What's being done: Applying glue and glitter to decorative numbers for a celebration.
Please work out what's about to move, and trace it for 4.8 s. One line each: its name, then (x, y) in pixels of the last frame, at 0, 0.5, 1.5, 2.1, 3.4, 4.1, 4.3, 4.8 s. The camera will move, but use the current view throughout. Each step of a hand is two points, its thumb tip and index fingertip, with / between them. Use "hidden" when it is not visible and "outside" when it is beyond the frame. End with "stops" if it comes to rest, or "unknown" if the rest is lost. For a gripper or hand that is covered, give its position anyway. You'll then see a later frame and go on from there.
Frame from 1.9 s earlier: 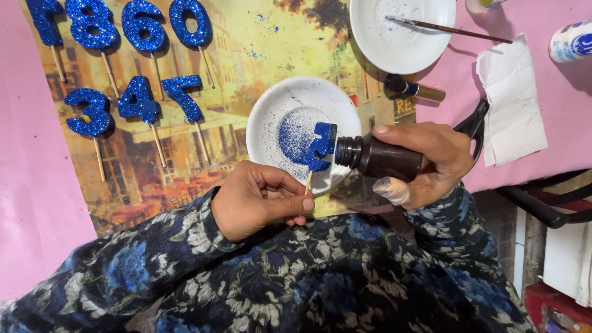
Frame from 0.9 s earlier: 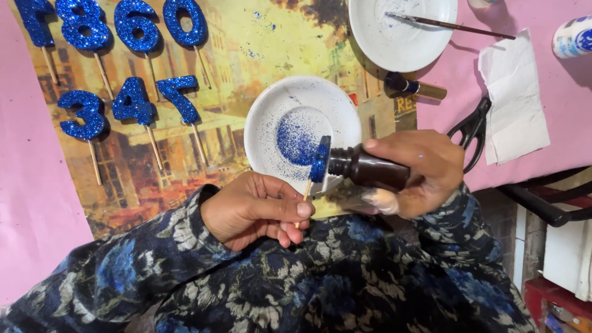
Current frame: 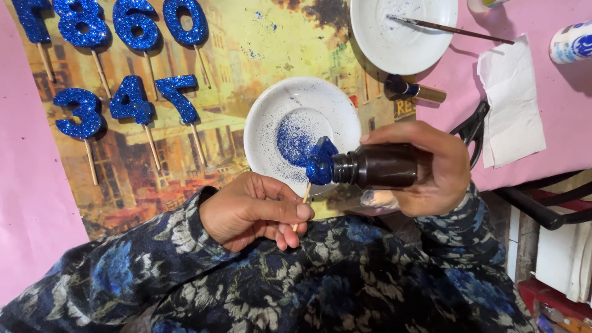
dark brown glitter bottle: (376, 166) (371, 166) (375, 162) (384, 160) (393, 169) (395, 163) (393, 165) (393, 171)
right hand: (380, 189)/(388, 137) (378, 193)/(371, 150) (388, 184)/(379, 141) (378, 185)/(393, 140) (389, 201)/(412, 142) (388, 183)/(404, 137) (385, 190)/(403, 137) (391, 177)/(391, 153)

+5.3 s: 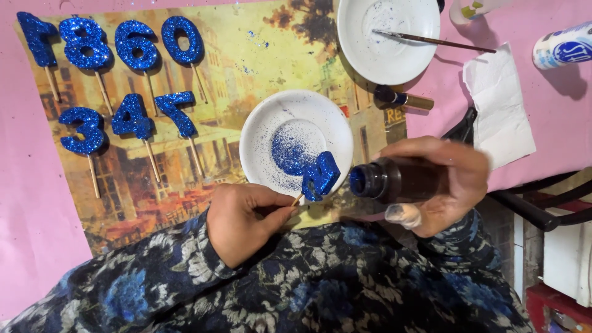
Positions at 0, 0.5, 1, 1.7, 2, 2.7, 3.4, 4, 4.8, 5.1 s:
blue glitter number 5 on a stick: (320, 177) (316, 168) (308, 160) (316, 165) (316, 166) (319, 168) (316, 166) (306, 169) stops
dark brown glitter bottle: (396, 180) (394, 178) (378, 175) (362, 185) (362, 181) (375, 196) (380, 207) (363, 204) (353, 204) (349, 204)
left hand: (295, 207)/(295, 200) (302, 220)/(301, 212) (303, 218)/(306, 218) (300, 219)/(299, 210) (299, 221)/(299, 210) (297, 208)/(299, 196) (293, 201)/(292, 191) (296, 205)/(293, 200) stops
right hand: (398, 209)/(422, 142) (405, 228)/(411, 148) (381, 200)/(387, 153) (354, 210)/(364, 167) (355, 204)/(365, 163) (369, 220)/(383, 178) (374, 226)/(383, 184) (352, 232)/(374, 184) (341, 233)/(362, 188) (338, 236)/(359, 188)

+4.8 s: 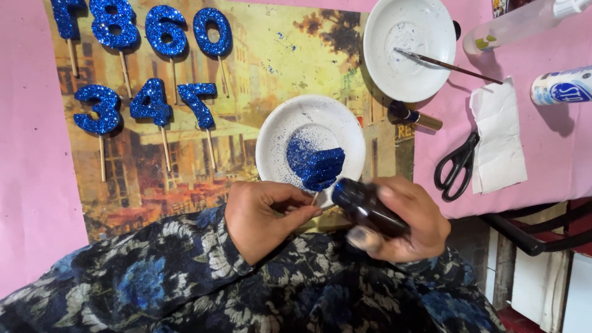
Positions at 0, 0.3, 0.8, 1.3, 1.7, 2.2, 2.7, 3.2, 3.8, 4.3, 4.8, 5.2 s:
dark brown glitter bottle: (370, 208) (366, 208) (386, 211) (372, 208) (374, 209) (403, 219) (366, 214) (403, 224) (413, 221) (411, 215) (386, 181) (387, 179)
left hand: (314, 207)/(310, 202) (315, 206)/(311, 201) (315, 206)/(310, 202) (314, 209)/(312, 204) (315, 206)/(311, 200) (314, 207)/(315, 200) (316, 208)/(315, 201) (313, 207)/(314, 199) (312, 209)/(314, 204) (308, 207)/(311, 204) (304, 213)/(306, 210) (302, 215)/(307, 213)
right hand: (354, 235)/(380, 193) (351, 238)/(380, 192) (367, 237)/(393, 195) (360, 233)/(390, 193) (356, 235)/(381, 189) (381, 246)/(423, 201) (349, 240)/(374, 197) (388, 255)/(418, 207) (397, 245)/(433, 204) (398, 240)/(428, 198) (370, 205)/(394, 158) (372, 199)/(402, 150)

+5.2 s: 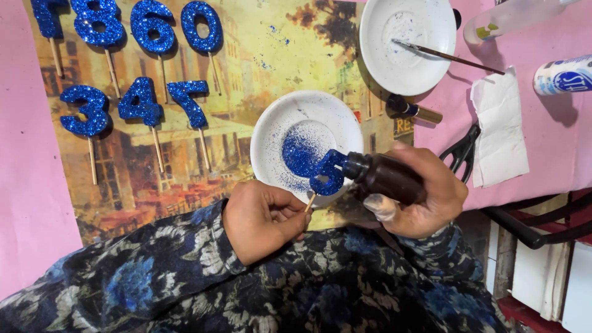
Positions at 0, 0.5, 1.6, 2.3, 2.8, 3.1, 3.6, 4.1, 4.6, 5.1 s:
blue glitter number 5 on a stick: (327, 173) (328, 171) (321, 156) (341, 161) (324, 147) (333, 146) (337, 136) (336, 137) (336, 138) (341, 143)
dark brown glitter bottle: (385, 178) (381, 170) (428, 144) (407, 138) (407, 130) (405, 126) (396, 130) stops
black-handled scissors: (469, 139) (469, 139) (469, 139) (469, 139) (469, 139) (469, 139) (465, 133) (469, 140) (468, 173) (368, 216)
left hand: (301, 216)/(306, 214) (302, 217)/(308, 214) (305, 209)/(307, 205) (309, 194)/(309, 187) (306, 193)/(301, 191) (310, 194)/(308, 189) (302, 178)/(300, 188) (299, 176)/(295, 184) (301, 180)/(299, 191) (308, 185)/(310, 190)
right hand: (370, 197)/(398, 147) (368, 191)/(393, 143) (399, 159)/(436, 127) (398, 158)/(439, 128) (402, 159)/(445, 128) (398, 162)/(454, 128) (444, 146)/(471, 141) (438, 173)/(448, 166) (472, 198)/(482, 200) (383, 249)/(402, 269)

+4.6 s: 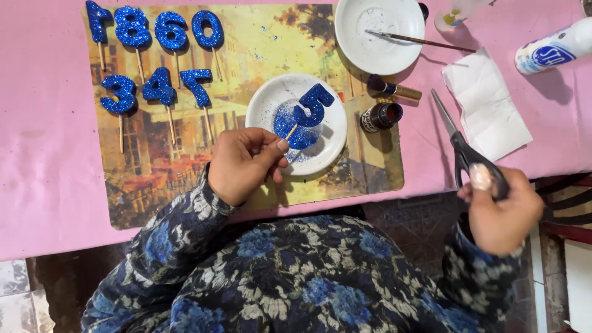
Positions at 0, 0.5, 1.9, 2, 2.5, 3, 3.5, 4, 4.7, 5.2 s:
blue glitter number 5 on a stick: (313, 105) (315, 107) (309, 101) (308, 105) (258, 35) (293, 66) (294, 70) (299, 69) (314, 97) (319, 88)
black-handled scissors: (459, 144) (349, 173) (368, 180) (409, 175) (457, 154) (495, 135) (467, 117) (462, 121) stops
left hand: (287, 143)/(288, 154) (291, 144)/(296, 152) (280, 146)/(287, 152) (278, 146)/(283, 152) (244, 100)/(248, 104) (278, 138)/(275, 137) (285, 141)/(281, 141) (286, 132)/(280, 130) (297, 155)/(294, 158) (301, 142)/(298, 144)
right hand: (470, 170)/(480, 170) (369, 206)/(394, 231) (392, 212)/(413, 226) (425, 213)/(440, 215) (464, 190)/(453, 174) (486, 174)/(496, 180) (435, 155)/(456, 154) (369, 158)/(362, 148) (360, 166)/(352, 166) (458, 53)/(441, 54)

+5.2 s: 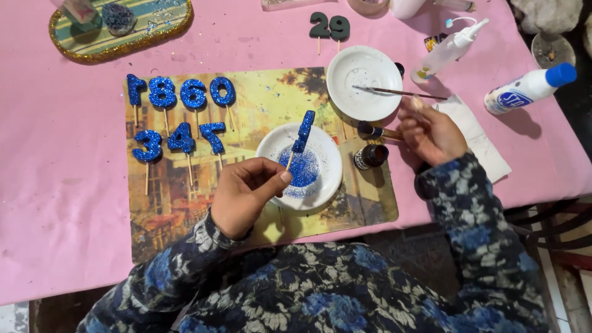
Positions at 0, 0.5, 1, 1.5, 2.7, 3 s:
blue glitter number 5 on a stick: (303, 132) (300, 139) (303, 147) (310, 154) (283, 175) (290, 179)
thin brown paintbrush: (401, 93) (416, 81) (427, 96) (393, 105) (430, 200) (439, 208)
left hand: (292, 175)/(290, 176) (289, 177)/(287, 178) (288, 184)/(287, 186) (291, 188)/(290, 191) (258, 199)/(251, 211) (255, 202)/(253, 211)
right hand: (417, 102)/(405, 103) (425, 76)/(424, 78) (459, 89)/(450, 95) (407, 107)/(402, 116) (467, 209)/(449, 203) (477, 216)/(455, 210)

